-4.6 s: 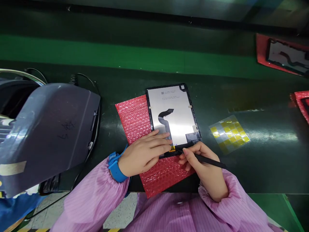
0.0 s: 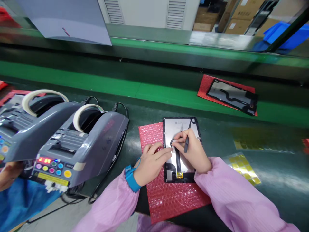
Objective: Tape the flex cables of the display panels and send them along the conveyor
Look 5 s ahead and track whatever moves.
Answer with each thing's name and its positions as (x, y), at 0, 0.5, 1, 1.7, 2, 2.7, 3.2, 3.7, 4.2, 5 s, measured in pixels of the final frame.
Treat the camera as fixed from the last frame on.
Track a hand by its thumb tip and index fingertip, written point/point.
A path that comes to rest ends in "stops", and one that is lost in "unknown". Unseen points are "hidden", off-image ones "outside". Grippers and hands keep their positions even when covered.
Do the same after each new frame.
black tweezers: (186, 143) (183, 139) (209, 130) (205, 144) (206, 138) outside (205, 98) (197, 94) (213, 146) (260, 162)
display panel on red bubble sleeve: (182, 150) (182, 150) (182, 150) (178, 153) (189, 145) (286, 83) outside stops
display panel on red bubble sleeve: (232, 96) (232, 96) (232, 96) (232, 96) (232, 96) (232, 96) (201, 69) (192, 70) (195, 124) (202, 142)
small white tape strip: (173, 147) (173, 145) (174, 146) (165, 153) (171, 149) hidden hidden hidden hidden hidden
left hand: (160, 158)/(172, 156) (164, 159)/(173, 157) (160, 171)/(170, 164) (141, 157)/(140, 144) (142, 154)/(141, 143) (143, 153)/(144, 139) (143, 153)/(143, 138) (145, 149)/(144, 138) (182, 131)/(173, 123) (186, 148)/(180, 142)
right hand: (173, 142)/(183, 141) (171, 142)/(183, 136) (193, 129)/(207, 128) (192, 145)/(202, 144) (198, 138)/(207, 137) (287, 92)/(293, 93) (202, 104)/(200, 101) (197, 98)/(192, 101) (199, 144)/(207, 146) (249, 156)/(251, 158)

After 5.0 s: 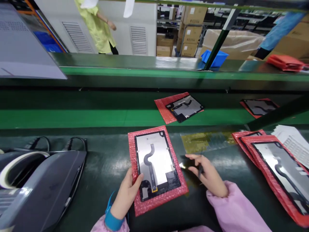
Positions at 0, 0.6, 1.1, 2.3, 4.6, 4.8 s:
black tweezers: (199, 169) (214, 182) (213, 182) (179, 205) (178, 220) outside
left hand: (143, 173)/(141, 166) (191, 209)/(195, 199) (196, 213)/(199, 197) (148, 216)/(159, 207) outside outside
right hand: (191, 166)/(195, 167) (196, 176)/(201, 178) (197, 176)/(201, 180) (163, 195)/(167, 200) (161, 222)/(168, 220) outside

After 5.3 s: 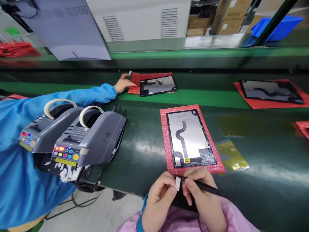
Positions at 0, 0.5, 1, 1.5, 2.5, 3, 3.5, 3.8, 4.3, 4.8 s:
black tweezers: (202, 186) (215, 190) (193, 135) (189, 131) (196, 99) (201, 88) (224, 89) (245, 89) (267, 161) (242, 160)
display panel on red bubble sleeve: (190, 138) (190, 138) (190, 138) (190, 138) (176, 114) (164, 76) stops
display panel on red bubble sleeve: (270, 92) (270, 92) (270, 92) (270, 92) (270, 92) (270, 92) (228, 81) (212, 77) (201, 116) (177, 141)
small white tape strip: (178, 183) (186, 174) (176, 139) (175, 132) (170, 116) (159, 75) stops
left hand: (174, 187)/(177, 194) (181, 181)/(187, 178) (170, 161)/(179, 157) (173, 152)/(180, 143) (168, 146)/(171, 135) (167, 144)/(168, 136) (167, 144)/(169, 136) (187, 139)/(190, 134) (186, 119)/(185, 119) (164, 146)/(157, 135)
right hand: (186, 178)/(190, 183) (190, 177)/(200, 181) (177, 138)/(189, 135) (174, 133)/(184, 131) (181, 98)/(195, 99) (200, 89)/(204, 83) unknown

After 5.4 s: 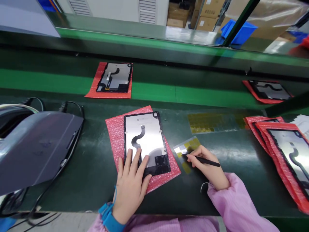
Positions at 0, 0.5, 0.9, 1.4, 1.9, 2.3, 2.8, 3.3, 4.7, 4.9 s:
black tweezers: (203, 160) (212, 166) (196, 163) (202, 169) (179, 181) (167, 183) (166, 182) (166, 183) (187, 179) (190, 178)
clear sheet of yellow tape pieces: (188, 153) (189, 159) (175, 157) (187, 154) (207, 149) stops
small white tape strip: hidden hidden hidden hidden hidden hidden hidden hidden outside (39, 215)
left hand: (148, 172)/(148, 156) (140, 178)/(139, 160) (150, 183)/(161, 172) (170, 175)/(180, 161) (132, 179)/(144, 169) (134, 180)/(146, 169) (134, 180)/(146, 170) (134, 181)/(147, 174) outside outside/(39, 217)
right hand: (187, 156)/(193, 160) (197, 160)/(203, 166) (179, 160)/(186, 164) (192, 165)/(198, 169) (164, 174)/(171, 181) (153, 176)/(159, 183) stops

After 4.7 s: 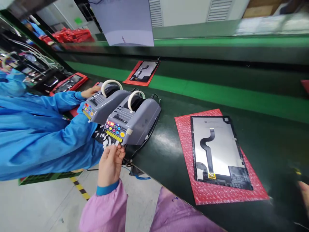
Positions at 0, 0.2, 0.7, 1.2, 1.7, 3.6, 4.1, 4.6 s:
black tweezers: (289, 204) (297, 207) (259, 154) (222, 143) (215, 135) hidden outside outside
display panel on red bubble sleeve: outside outside outside outside outside hidden hidden (226, 139)
small white tape strip: (117, 144) (147, 159) (218, 149) (203, 144) (203, 144) hidden hidden hidden
left hand: (112, 142)/(114, 145) (143, 164)/(144, 160) (206, 183)/(214, 172) (216, 176)/(217, 164) (218, 179)/(218, 166) unknown

